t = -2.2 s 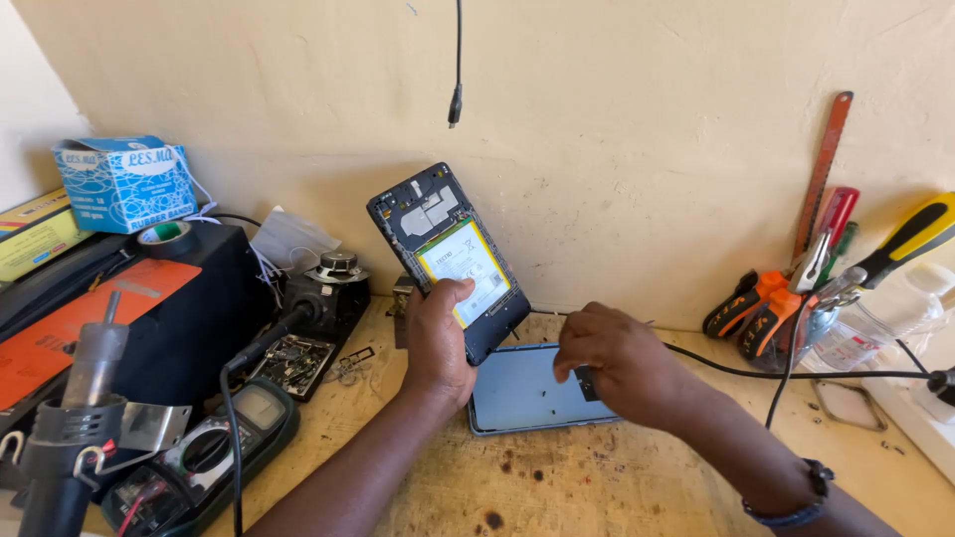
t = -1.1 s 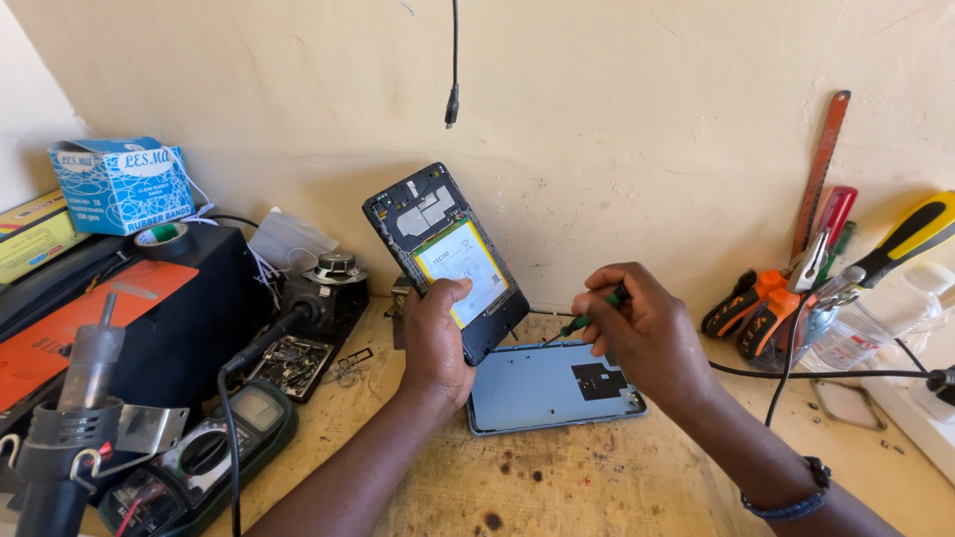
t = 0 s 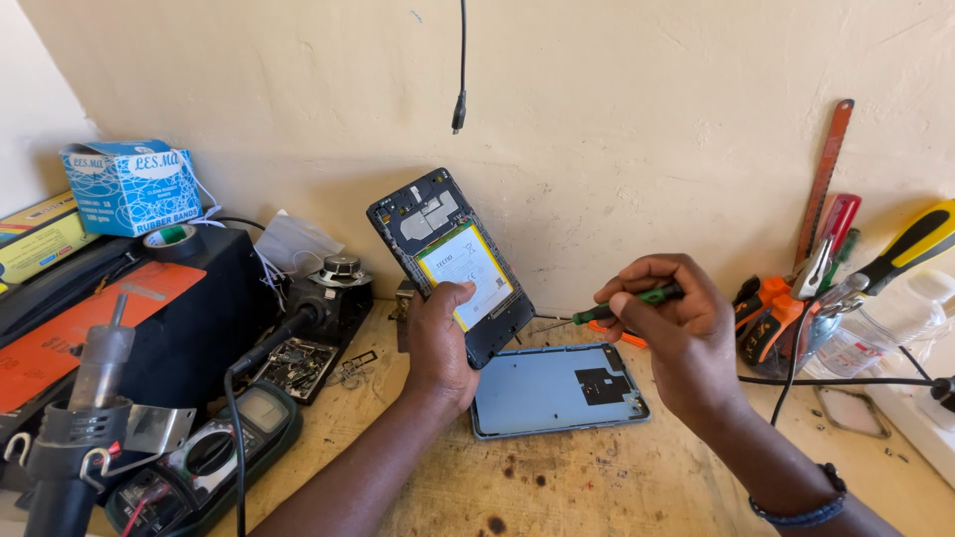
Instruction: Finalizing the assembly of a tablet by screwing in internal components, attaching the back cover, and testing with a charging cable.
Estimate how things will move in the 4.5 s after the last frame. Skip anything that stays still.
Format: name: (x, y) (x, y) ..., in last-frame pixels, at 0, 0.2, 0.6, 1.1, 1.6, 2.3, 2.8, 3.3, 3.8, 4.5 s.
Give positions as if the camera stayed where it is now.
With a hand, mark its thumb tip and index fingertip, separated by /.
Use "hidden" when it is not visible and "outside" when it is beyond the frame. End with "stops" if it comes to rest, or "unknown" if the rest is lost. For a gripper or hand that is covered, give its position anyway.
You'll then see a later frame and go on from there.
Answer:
black tablet with exposed battery: (451, 267) (450, 268) (451, 270) (452, 269) (451, 268) (463, 271) (499, 281) (510, 296) stops
small green screwdriver: (600, 312) (592, 315) (587, 319) (584, 320) (583, 320) (601, 298) (618, 290) stops
left hand: (472, 282)/(450, 268) (470, 279)/(456, 264) (472, 281)/(460, 262) (473, 282)/(459, 265) (475, 281)/(457, 267) (514, 314)/(471, 272) (532, 315)/(444, 225) (534, 317)/(528, 265) (533, 307)/(539, 290) (529, 299)/(533, 287)
right hand: (618, 296)/(627, 280) (602, 309)/(611, 299) (588, 320)/(597, 311) (586, 322)/(595, 313) (587, 322)/(596, 311) (621, 297)/(624, 286) (646, 284)/(645, 278) (639, 290)/(642, 280) stops

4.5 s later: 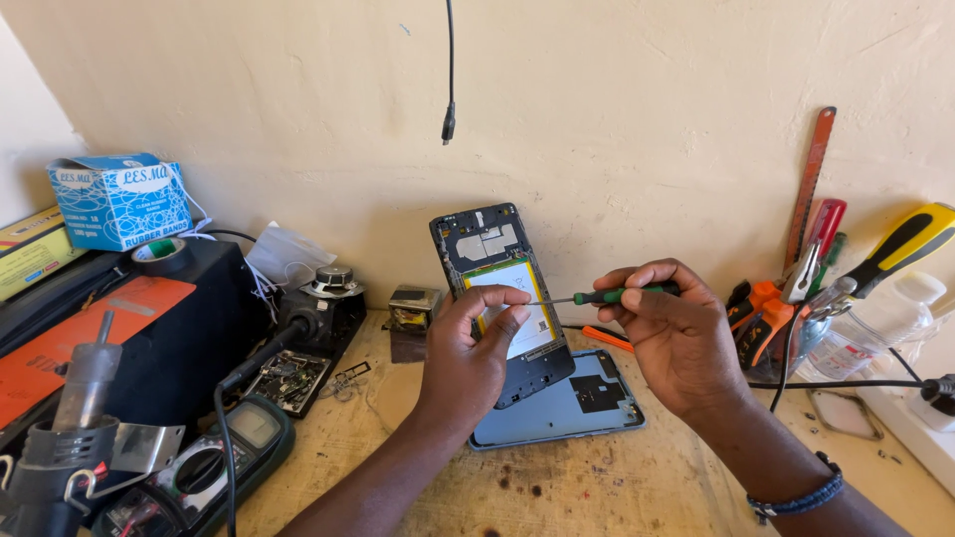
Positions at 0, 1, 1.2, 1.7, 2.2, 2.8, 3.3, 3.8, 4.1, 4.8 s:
black tablet with exposed battery: (500, 304) (494, 302) (460, 286) (449, 278) (446, 281) (443, 281) (448, 282) (430, 273) (435, 276) (441, 279)
small green screwdriver: (603, 297) (609, 295) (604, 318) (572, 343) (556, 349) (551, 345) (551, 340) (563, 346) (558, 353) (605, 302)
left hand: (519, 306)/(523, 295) (507, 306)/(507, 268) (472, 285)/(469, 246) (464, 287)/(465, 262) (463, 287)/(465, 264) (460, 288)/(462, 260) (464, 289)/(466, 262) (441, 279)/(438, 245) stops
right hand: (627, 299)/(631, 285) (631, 297)/(637, 285) (619, 311)/(632, 304) (582, 343)/(585, 341) (563, 350)/(560, 343) (555, 344)/(551, 331) (545, 356)/(556, 313) (562, 343)/(577, 339) (558, 351)/(566, 348) (610, 308)/(636, 295)

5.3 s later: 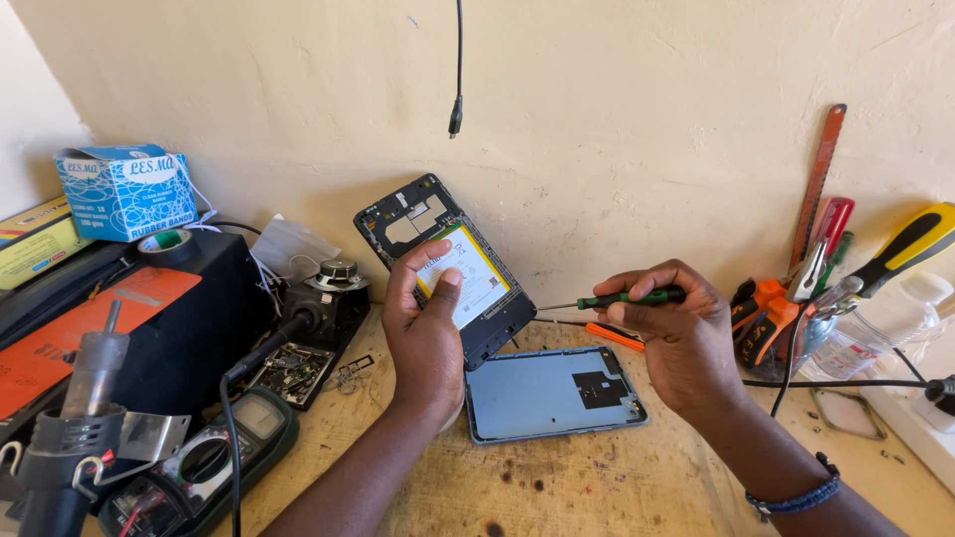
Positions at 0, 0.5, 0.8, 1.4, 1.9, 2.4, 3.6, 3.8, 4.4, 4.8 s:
black tablet with exposed battery: (445, 273) (445, 272) (445, 272) (486, 286) (486, 286) (484, 289) (469, 279) (465, 277) stops
small green screwdriver: (606, 301) (604, 301) (605, 301) (604, 294) (600, 296) (597, 296) (624, 300) (614, 310) (597, 318) (592, 319)
left hand: (452, 273)/(448, 241) (453, 273)/(449, 242) (452, 273)/(448, 242) (528, 308)/(520, 273) (532, 301)/(523, 283) (523, 299)/(517, 283) (512, 298)/(500, 264) (504, 297)/(489, 262) (499, 295)/(482, 259) (495, 294)/(478, 259)
right hand: (610, 307)/(637, 296) (608, 308)/(635, 297) (609, 308)/(636, 296) (618, 304)/(637, 291) (614, 305)/(634, 294) (608, 304)/(629, 293) (630, 296)/(662, 269) (612, 310)/(642, 288) (594, 323)/(612, 307) (589, 324)/(607, 313)

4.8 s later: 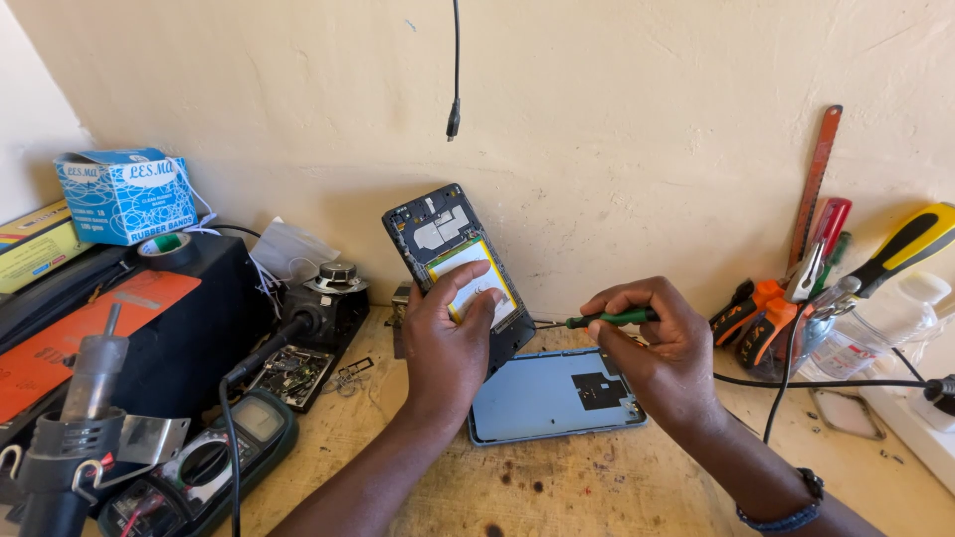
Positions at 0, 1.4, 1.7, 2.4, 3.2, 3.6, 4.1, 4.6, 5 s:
black tablet with exposed battery: (458, 280) (450, 279) (452, 278) (454, 277) (464, 271) (487, 264) (475, 281) (444, 272) (440, 275)
small green screwdriver: (591, 321) (578, 319) (576, 319) (578, 321) (623, 295) (620, 295) (616, 295) (612, 296) (594, 306)
left hand: (494, 296)/(477, 261) (489, 293)/(467, 251) (486, 289)/(466, 246) (490, 289)/(469, 245) (490, 280)/(453, 217) (496, 288)/(403, 199) (517, 327)/(514, 248) (478, 309)/(481, 240) (478, 304)/(472, 245)
right hand: (588, 326)/(606, 315) (582, 319)/(581, 301) (580, 311)/(586, 289) (584, 312)/(587, 304) (630, 300)/(607, 280) (564, 330)/(552, 300) (563, 332)/(549, 300) (634, 270)/(632, 271) (598, 304)/(615, 303)

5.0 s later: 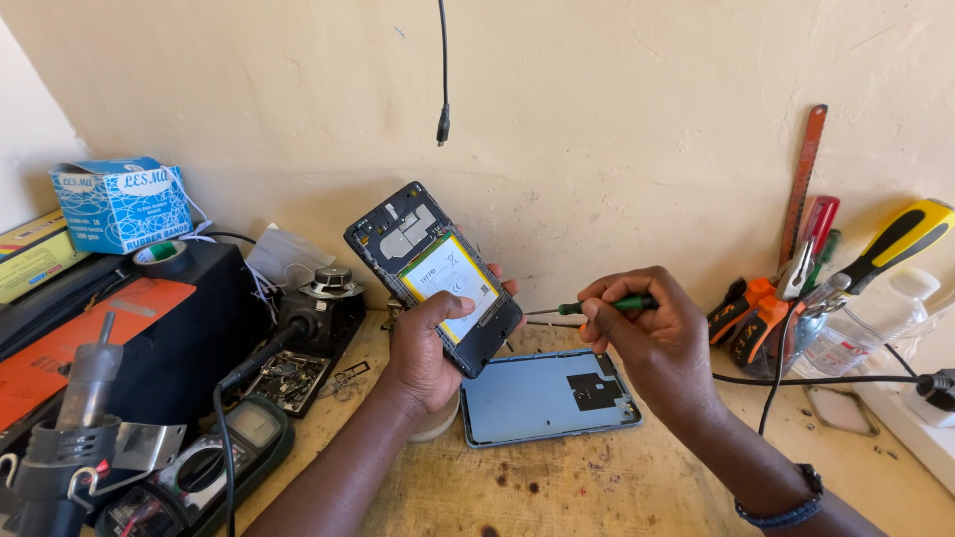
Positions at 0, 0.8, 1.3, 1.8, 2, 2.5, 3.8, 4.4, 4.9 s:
left hand: (472, 307)/(466, 249) (473, 310)/(473, 247) (471, 309)/(475, 247) (473, 308)/(478, 250) (470, 307)/(473, 247) (466, 309)/(486, 247) (465, 309)/(471, 246) (475, 311)/(477, 250) (473, 307)/(476, 252)
right hand: (591, 305)/(607, 304) (581, 314)/(593, 298) (569, 323)/(581, 290) (588, 318)/(584, 295) (584, 308)/(579, 301) (573, 307)/(572, 276) (564, 315)/(578, 286) (574, 313)/(588, 289) (586, 343)/(558, 374)

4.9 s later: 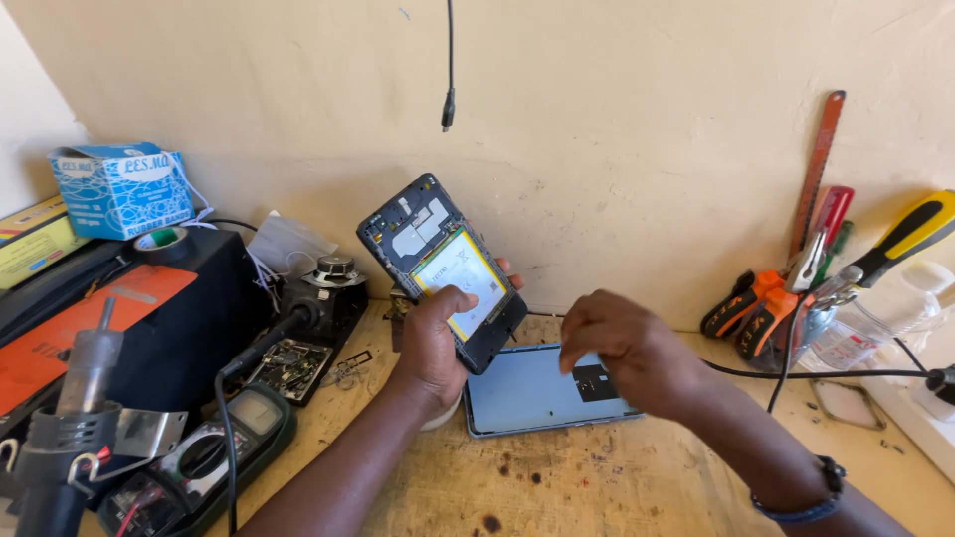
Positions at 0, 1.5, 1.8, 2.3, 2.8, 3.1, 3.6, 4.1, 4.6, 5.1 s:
small green screwdriver: hidden (572, 345) (572, 346) (575, 325) (573, 319) (572, 321) (570, 320) (566, 323) (567, 322) (586, 313)
left hand: (477, 298)/(480, 242) (472, 292)/(468, 238) (472, 292)/(469, 238) (473, 289)/(468, 238) (469, 289)/(464, 237) stops
right hand: (591, 336)/(563, 366) (566, 327)/(569, 311) (564, 329)/(568, 313) (578, 318)/(587, 295) (576, 319)/(592, 309) (573, 322)/(588, 312) (574, 322)/(586, 312) (572, 322)/(587, 313) (573, 321)/(586, 313) (589, 312)/(604, 303)

